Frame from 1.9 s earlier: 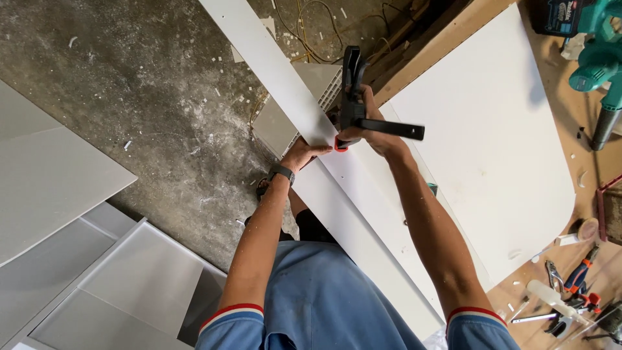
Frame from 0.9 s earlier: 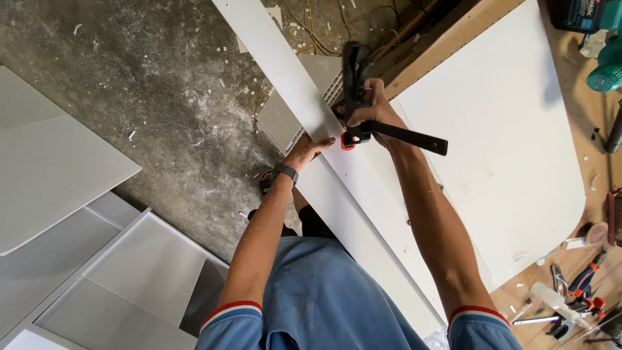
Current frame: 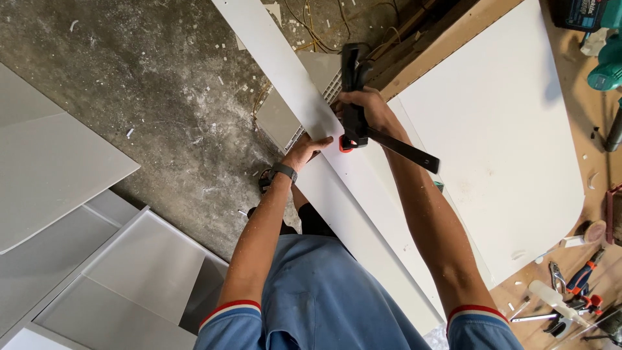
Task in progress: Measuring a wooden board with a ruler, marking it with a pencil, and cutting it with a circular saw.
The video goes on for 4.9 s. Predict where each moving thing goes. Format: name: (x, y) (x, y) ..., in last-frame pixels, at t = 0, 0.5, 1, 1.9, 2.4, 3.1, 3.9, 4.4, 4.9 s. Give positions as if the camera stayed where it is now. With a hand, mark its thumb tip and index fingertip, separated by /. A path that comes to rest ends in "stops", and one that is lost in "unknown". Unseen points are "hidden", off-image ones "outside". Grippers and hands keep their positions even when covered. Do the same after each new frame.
black bar clamp with red pads: (354, 117) (358, 119) (357, 123) (359, 121) (360, 121) (358, 120) (352, 127) (355, 125) (413, 168)
left hand: (331, 140)/(331, 132) (334, 145)/(332, 143) (331, 144)/(333, 137) (334, 149)/(331, 133) (335, 153)/(334, 138) (332, 152)/(332, 140) (327, 155)/(322, 132) (323, 149)/(327, 132) (331, 112)/(324, 121)
right hand: (344, 96)/(339, 103) (352, 108)/(350, 108) (351, 108)/(351, 102) (354, 81)/(354, 76) (344, 81)/(355, 61) (343, 71)/(354, 59) (334, 64)/(344, 64) (339, 74)/(367, 44) (448, 305)/(456, 304)

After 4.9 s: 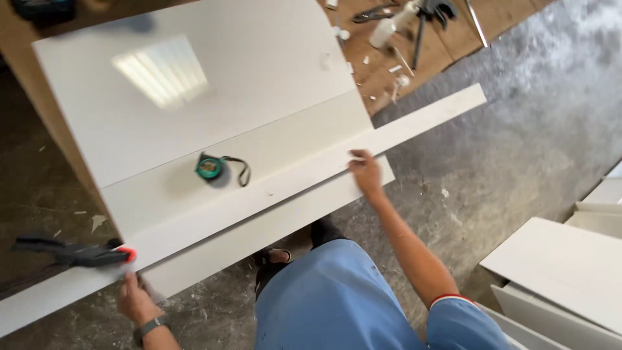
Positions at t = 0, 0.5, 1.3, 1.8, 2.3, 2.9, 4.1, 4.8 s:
black bar clamp with red pads: (434, 9) (434, 9) (434, 9) (408, 20) (478, 4) (423, 138) (388, 168) (394, 169)
left hand: (133, 271)/(145, 273) (404, 198)/(396, 194) (365, 167)/(360, 165) (369, 168)/(356, 170) (352, 175)/(347, 176) (374, 184)/(366, 186) (368, 185)/(376, 189) (368, 180)/(358, 181)
right hand: (349, 164)/(351, 153) (404, 138)/(402, 123) (418, 56)/(419, 22) (414, 37)/(414, 2) (478, 24)/(463, 20) (426, 135)/(403, 132) (391, 159)/(374, 158) (390, 161)/(365, 169)

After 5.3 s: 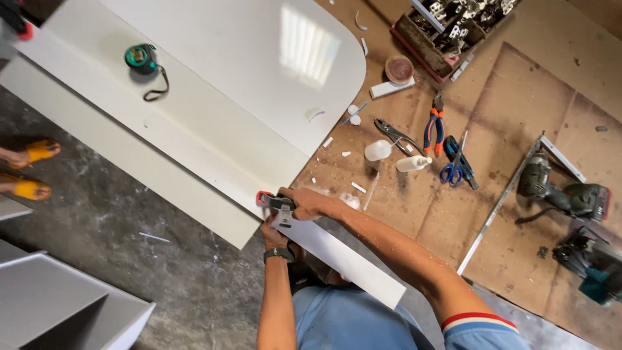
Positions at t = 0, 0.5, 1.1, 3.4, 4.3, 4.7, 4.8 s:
black bar clamp with red pads: (279, 204) (288, 198) (288, 198) hidden (323, 198) stops
teal cordless circular saw: (589, 262) (589, 262) (589, 262) outside outside outside outside
left hand: (269, 213)/(276, 202) (274, 211)/(276, 198) (272, 205)/(276, 195) (328, 250)/(333, 247) outside outside outside
right hand: (293, 215)/(280, 199) (312, 216)/(307, 204) (304, 220)/(309, 211) (616, 291)/(613, 277) outside outside outside

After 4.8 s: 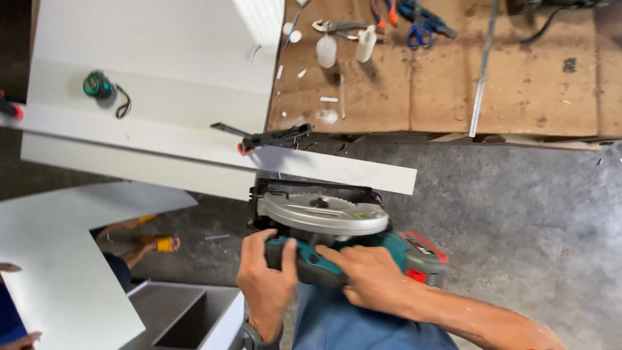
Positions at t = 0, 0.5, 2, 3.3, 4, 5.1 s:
teal cordless circular saw: (328, 233) (291, 210) (288, 205) (277, 206) (272, 208) (251, 204)
left hand: (294, 241)/(278, 231) (254, 209)/(249, 210) (248, 199)/(244, 198) (236, 202)/(231, 201) (231, 203)/(228, 201) (208, 198)/(205, 197)
right hand: (350, 284)/(321, 247) (298, 243)/(284, 220) (261, 229)/(270, 205) (251, 227)/(247, 207) (248, 228)/(241, 211) (223, 225)/(216, 209)

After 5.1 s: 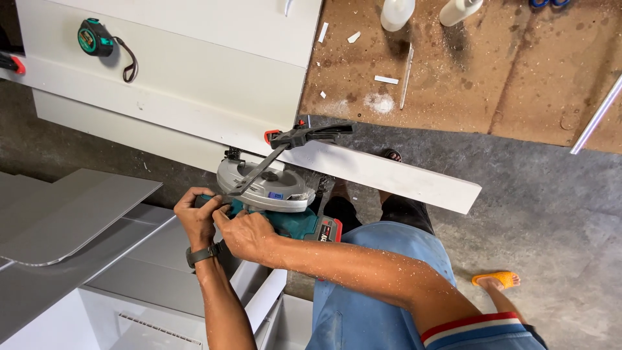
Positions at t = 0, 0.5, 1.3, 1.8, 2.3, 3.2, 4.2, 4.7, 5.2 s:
teal cordless circular saw: (267, 197) (252, 192) (229, 186) (197, 185) (161, 174) (136, 166) (109, 159) (105, 158) (100, 158)
left hand: (216, 196)/(213, 194) (198, 190)/(195, 187) (176, 184)/(172, 181) (145, 180)/(140, 178) (110, 169)/(104, 165) (83, 162)/(78, 158) (62, 158)/(57, 153) (59, 159)/(55, 154) (56, 158)/(53, 155)
right hand: (236, 233)/(227, 213) (218, 228)/(208, 206) (190, 220)/(182, 201) (154, 218)/(149, 196) (112, 205)/(109, 182) (88, 198)/(83, 180) (60, 189)/(56, 175) (56, 188)/(48, 173) (51, 186)/(44, 172)

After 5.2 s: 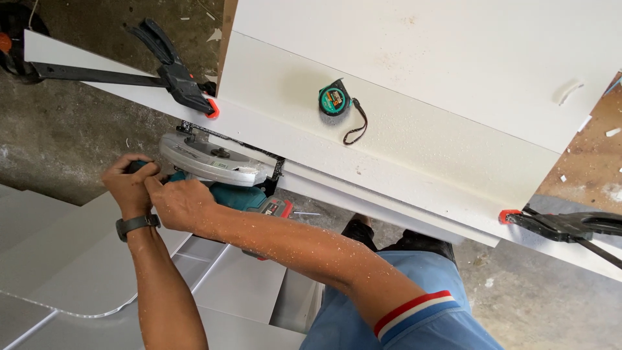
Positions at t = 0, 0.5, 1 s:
teal cordless circular saw: (216, 173) (196, 170) (198, 194)
left hand: (153, 165)/(152, 161) (129, 164)/(128, 161) (140, 215)/(134, 211)
right hand: (169, 206)/(159, 187) (145, 215)/(136, 181) (198, 246)/(163, 211)

